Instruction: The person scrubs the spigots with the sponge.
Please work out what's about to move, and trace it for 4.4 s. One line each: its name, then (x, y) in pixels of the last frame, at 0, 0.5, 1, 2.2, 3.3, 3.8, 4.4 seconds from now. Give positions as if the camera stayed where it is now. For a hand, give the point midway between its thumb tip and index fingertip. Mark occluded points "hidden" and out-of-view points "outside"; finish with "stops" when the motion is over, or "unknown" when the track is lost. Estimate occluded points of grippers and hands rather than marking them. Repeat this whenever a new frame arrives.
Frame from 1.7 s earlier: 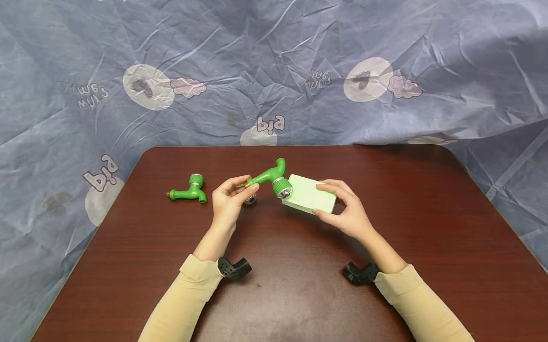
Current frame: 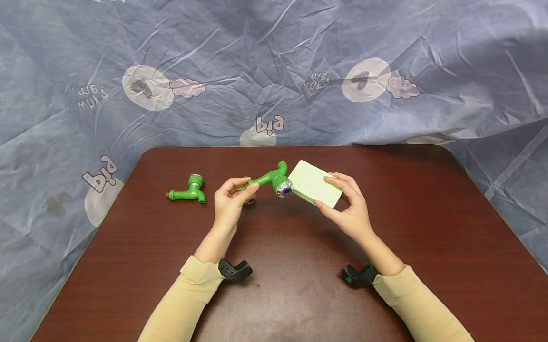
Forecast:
green plastic spigot: (275, 177) (277, 181) (278, 184) (289, 193) (275, 185) (273, 180) (277, 179)
pale green sponge: (315, 185) (317, 187) (316, 186) (323, 175) (309, 186) (300, 195) (297, 204)
left hand: (260, 182) (264, 186) (266, 189) (276, 196) (267, 187) stops
right hand: (329, 191) (328, 192) (330, 191) (338, 183) (324, 195) (314, 203) (312, 209)

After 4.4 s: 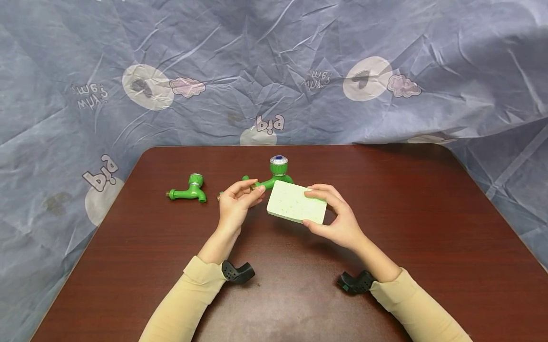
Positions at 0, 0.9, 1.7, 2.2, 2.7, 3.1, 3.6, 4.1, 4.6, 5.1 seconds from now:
green plastic spigot: (277, 179) (291, 176) (274, 180) (283, 173) (277, 181) (285, 187) (281, 181) (282, 186) (279, 188) (285, 194)
pale green sponge: (297, 203) (299, 199) (303, 198) (303, 198) (318, 184) (323, 178) (322, 180) (326, 177) (315, 188) (317, 185)
left hand: (267, 185) (275, 191) (265, 184) (269, 186) (264, 183) (270, 187) (264, 183) (268, 183) (274, 190) (276, 191)
right hand: (312, 209) (316, 205) (318, 204) (318, 204) (333, 190) (337, 184) (336, 185) (341, 181) (331, 191) (331, 189)

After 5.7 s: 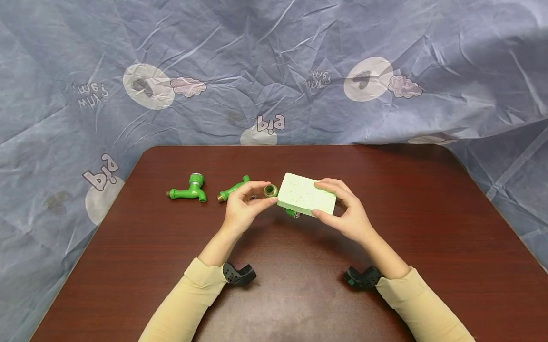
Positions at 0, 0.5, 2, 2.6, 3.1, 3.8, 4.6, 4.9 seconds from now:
green plastic spigot: (275, 195) (286, 206) (279, 198) (278, 208) (278, 194) (276, 190) (270, 193) (275, 190)
pale green sponge: (307, 196) (311, 188) (313, 186) (301, 195) (323, 180) (310, 195) (302, 205) (308, 197)
left hand: (279, 193) (280, 190) (274, 190) (278, 195) (272, 191) (266, 186) (270, 189) (263, 184)
right hand: (322, 199) (325, 193) (325, 192) (314, 200) (334, 185) (323, 197) (319, 210) (325, 204)

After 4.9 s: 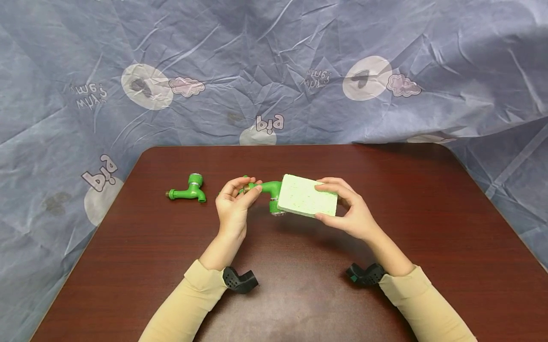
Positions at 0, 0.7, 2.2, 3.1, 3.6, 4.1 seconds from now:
green plastic spigot: (274, 190) (280, 192) (272, 177) (282, 182) (272, 173) (265, 170)
pale green sponge: (307, 197) (312, 199) (319, 177) (319, 177) (323, 180) (316, 185)
left hand: (262, 184) (266, 182) (271, 190) (279, 195) (267, 186) (262, 184)
right hand: (323, 203) (324, 199) (333, 186) (333, 186) (335, 185) (332, 189)

